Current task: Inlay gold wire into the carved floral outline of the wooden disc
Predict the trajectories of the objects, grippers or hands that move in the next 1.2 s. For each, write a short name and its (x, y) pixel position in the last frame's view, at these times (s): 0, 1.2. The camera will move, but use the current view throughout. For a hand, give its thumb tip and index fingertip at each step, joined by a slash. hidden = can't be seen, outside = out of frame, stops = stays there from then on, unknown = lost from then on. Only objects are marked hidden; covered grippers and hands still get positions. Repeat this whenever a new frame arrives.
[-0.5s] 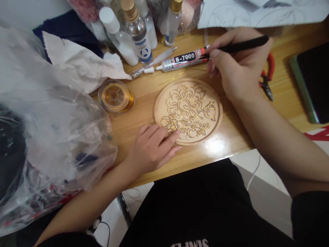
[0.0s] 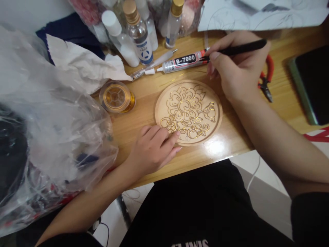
black tweezers: (233, 51) (242, 45)
left hand: (179, 145)/(178, 134) (182, 157)/(178, 154)
right hand: (208, 54)/(207, 57) (216, 54)/(219, 48)

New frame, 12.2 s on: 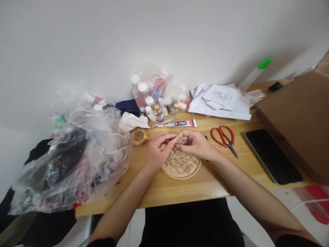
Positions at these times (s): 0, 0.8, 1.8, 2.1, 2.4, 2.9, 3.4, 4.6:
short gold wire piece: (176, 140) (175, 103) (184, 86) (185, 87) (186, 92) (239, 83) (216, 145) outside
left hand: (175, 139)/(177, 138) (177, 113)/(182, 102) unknown
right hand: (175, 150)/(176, 144) (184, 108)/(175, 109) unknown

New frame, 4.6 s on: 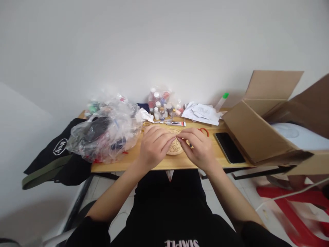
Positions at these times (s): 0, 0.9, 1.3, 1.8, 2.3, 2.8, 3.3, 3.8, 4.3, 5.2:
short gold wire piece: (176, 137) (179, 89) (175, 89) (181, 99) (177, 156) (194, 176) (189, 187) (185, 156) (182, 138) (175, 131)
left hand: (173, 137)/(177, 137) (178, 91)/(182, 85) (174, 91)/(181, 87) (179, 101)/(182, 101) (174, 156)/(178, 155) (191, 175)/(194, 177) (187, 185)/(187, 189) (185, 155)/(183, 159) (187, 167)/(187, 157) (189, 164)/(193, 156)
right hand: (181, 138)/(176, 137) (179, 90)/(178, 92) (177, 92)/(175, 91) (181, 105)/(180, 101) (179, 156)/(179, 159) (196, 178)/(195, 177) (190, 188)/(190, 192) (186, 157)/(187, 160) (184, 137)/(185, 139) (177, 131)/(177, 132)

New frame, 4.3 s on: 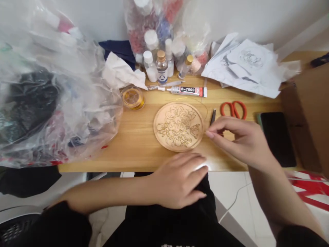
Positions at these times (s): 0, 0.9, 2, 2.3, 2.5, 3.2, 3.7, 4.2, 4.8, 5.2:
round wooden disc with floral pattern: (178, 126) (178, 126) (170, 116) (175, 117) (176, 118) (176, 118) (176, 118) (176, 118) (176, 118) (178, 126)
short gold wire piece: (202, 134) (186, 112) (191, 111) (187, 117) (181, 122) (176, 128) (203, 121) (206, 141) (204, 133) (201, 127)
left hand: (203, 190)/(206, 167) (204, 168)/(213, 157) (158, 133)/(152, 115) (170, 124)/(171, 113) (180, 120)/(179, 119) (172, 126)/(176, 129) (155, 135)/(166, 131) (172, 172)/(175, 150) (193, 183)/(198, 162) (165, 121)/(163, 107)
right hand: (207, 135)/(209, 138) (190, 113)/(190, 115) (194, 113)/(195, 116) (191, 118)/(189, 120) (185, 123)/(182, 124) (180, 130)/(176, 130) (206, 124)/(204, 124) (210, 145)/(207, 143) (208, 141)/(204, 139) (203, 137)/(199, 136)

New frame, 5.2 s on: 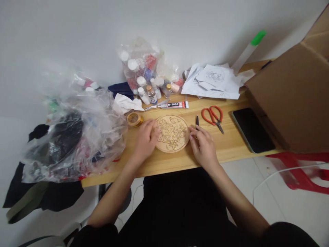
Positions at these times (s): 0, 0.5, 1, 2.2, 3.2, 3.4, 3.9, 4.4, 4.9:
round wooden disc with floral pattern: (171, 133) (163, 138) stops
long curved gold wire piece: hidden (182, 118) (188, 112) (146, 90) (174, 90) (178, 80) (165, 47) (160, 51) (166, 46)
left hand: (159, 130)/(157, 121) (174, 118)/(175, 117) (187, 113)/(184, 117) (135, 90)/(140, 90) (169, 89)/(176, 91) (167, 85)/(174, 86) (151, 58)/(165, 55) (138, 63)/(154, 63) (139, 65)/(151, 59)
right hand: (190, 138)/(187, 137) (188, 147)/(184, 148) (193, 143)/(190, 145) (195, 122)/(188, 123) (182, 87)/(177, 92) (183, 85)/(176, 90) (180, 62)/(161, 43) (181, 58)/(169, 45) (195, 45)/(187, 32)

